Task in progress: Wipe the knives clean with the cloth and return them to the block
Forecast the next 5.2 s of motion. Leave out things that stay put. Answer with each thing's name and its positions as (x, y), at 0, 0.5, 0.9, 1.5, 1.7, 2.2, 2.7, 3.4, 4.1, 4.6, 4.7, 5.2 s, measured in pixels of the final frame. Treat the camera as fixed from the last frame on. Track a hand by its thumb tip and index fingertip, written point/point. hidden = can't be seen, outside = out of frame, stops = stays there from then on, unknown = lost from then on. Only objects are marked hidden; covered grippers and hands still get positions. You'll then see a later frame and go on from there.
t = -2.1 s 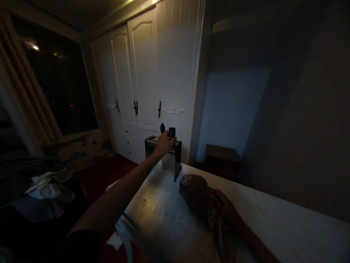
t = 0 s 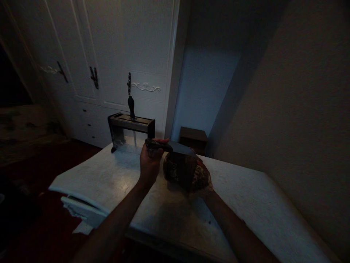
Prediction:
black-handled cleaver: (176, 148) (186, 158) (192, 156) (172, 147) (173, 150) (173, 147) (183, 151) (181, 156) stops
brown patterned cloth: (185, 172) (188, 180) (190, 181) (193, 169) (196, 163) (188, 167) (186, 173) (186, 172) (191, 170) (206, 175) (207, 177) (191, 177)
left hand: (164, 148)/(160, 143) (175, 171)/(170, 161) (178, 178)/(175, 168) (171, 167)/(167, 168) (173, 168)/(167, 170) (172, 169)/(168, 170) (174, 173)/(172, 172) stops
right hand: (196, 161)/(185, 163) (191, 163)/(186, 169) (194, 162)/(194, 165) (199, 163)/(201, 162) (200, 166)/(201, 163) (190, 170)/(206, 149) (188, 171)/(182, 158) (195, 163)/(198, 153) (183, 172)/(180, 156) (202, 166)/(199, 152) (204, 166)/(201, 153) (192, 168)/(189, 153)

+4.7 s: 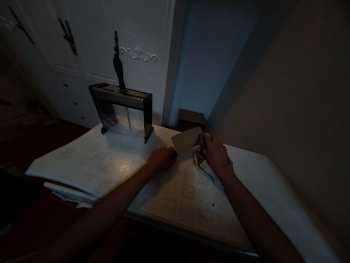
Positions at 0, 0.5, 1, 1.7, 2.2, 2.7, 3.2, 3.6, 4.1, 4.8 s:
black-handled cleaver: (183, 142) (181, 140) (183, 138) (184, 144) (203, 137) (186, 147) (185, 141) (182, 138) (180, 136) (182, 143)
brown patterned cloth: (209, 160) (194, 160) (197, 158) (198, 161) (195, 156) (208, 160) (210, 165) (212, 166) (203, 163) (202, 155)
left hand: (176, 157)/(171, 155) (175, 157)/(171, 155) (175, 157)/(170, 157) (175, 160)/(171, 158) (174, 158)/(172, 159) (174, 160)/(171, 159) (173, 158)/(170, 157) (172, 156)/(170, 157) (177, 154)/(171, 158) (179, 163)/(173, 162)
right hand: (207, 148)/(205, 135) (195, 151)/(193, 134) (183, 156)/(178, 149) (204, 148)/(199, 135) (184, 154)/(177, 143) (206, 147)/(205, 133) (209, 147)/(209, 137) (213, 145)/(213, 136) (206, 149)/(206, 134) (200, 146)/(198, 133)

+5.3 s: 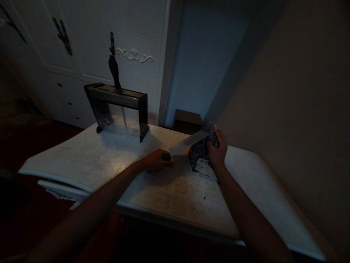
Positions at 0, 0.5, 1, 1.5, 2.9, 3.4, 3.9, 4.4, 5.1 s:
black-handled cleaver: (183, 145) (184, 146) (185, 148) (179, 135) (178, 140) (176, 135) (175, 137) (179, 143) (183, 152)
brown patterned cloth: (203, 155) (202, 156) (202, 158) (198, 153) (198, 155) (195, 156) (189, 155) (198, 156) (203, 164)
left hand: (176, 165)/(167, 165) (174, 169)/(166, 166) (176, 168)/(165, 167) (169, 147)/(167, 157) (170, 147)/(162, 159) (165, 142)/(160, 155) (163, 142)/(158, 155) (166, 146)/(161, 158) (170, 153)/(163, 164)
right hand: (209, 142)/(213, 128) (207, 143)/(208, 132) (202, 141)/(206, 132) (202, 144)/(206, 130) (195, 146)/(193, 134) (197, 146)/(196, 135) (186, 149)/(183, 140) (200, 144)/(201, 131) (204, 146)/(201, 131)

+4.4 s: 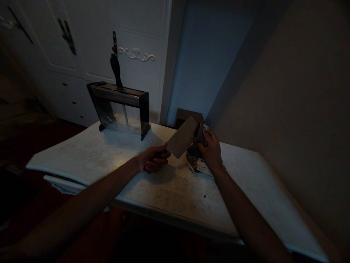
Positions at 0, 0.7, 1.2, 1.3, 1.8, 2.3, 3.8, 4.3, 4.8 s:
black-handled cleaver: (179, 141) (183, 150) (182, 141) (180, 137) (175, 132) (183, 131) (190, 129) (189, 126) (176, 122)
brown patterned cloth: (199, 154) (204, 162) (206, 165) (204, 164) (192, 165) (189, 166) (182, 174) (185, 177) (183, 175)
left hand: (167, 144)/(162, 156) (170, 151)/(163, 162) (169, 150)/(160, 158) (167, 147)/(158, 155) (165, 146)/(157, 153) (171, 150)/(168, 158) (173, 141)/(170, 154) (170, 139)/(168, 151) (164, 137)/(164, 145)
right hand: (200, 142)/(202, 129) (205, 144)/(202, 130) (204, 146)/(200, 139) (202, 147)/(198, 140) (193, 146)/(193, 136) (191, 144)/(192, 141) (185, 156)/(182, 148) (189, 157)/(185, 148) (184, 149)/(184, 142)

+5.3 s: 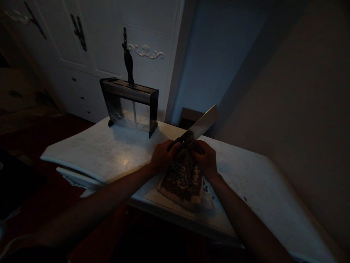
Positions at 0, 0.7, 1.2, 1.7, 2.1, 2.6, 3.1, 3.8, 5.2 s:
black-handled cleaver: (199, 127) (190, 116) (184, 104) (200, 120) (212, 128) (212, 127) (212, 127) (215, 131) (214, 133)
brown patterned cloth: (184, 174) (185, 172) (198, 152) (183, 163) (184, 164) (192, 166) (195, 170) (193, 169) (190, 167)
left hand: (180, 144)/(177, 151) (173, 138)/(174, 141) (178, 138)/(175, 134) (184, 149)/(185, 140) (187, 154)/(191, 145) (186, 150)/(183, 139) (193, 158)/(193, 155) (200, 164)/(201, 145) (188, 156)/(186, 149)
right hand: (191, 148)/(191, 144) (196, 142)/(195, 144) (214, 135)/(211, 137) (189, 145)/(188, 141) (189, 147)/(187, 144) unknown

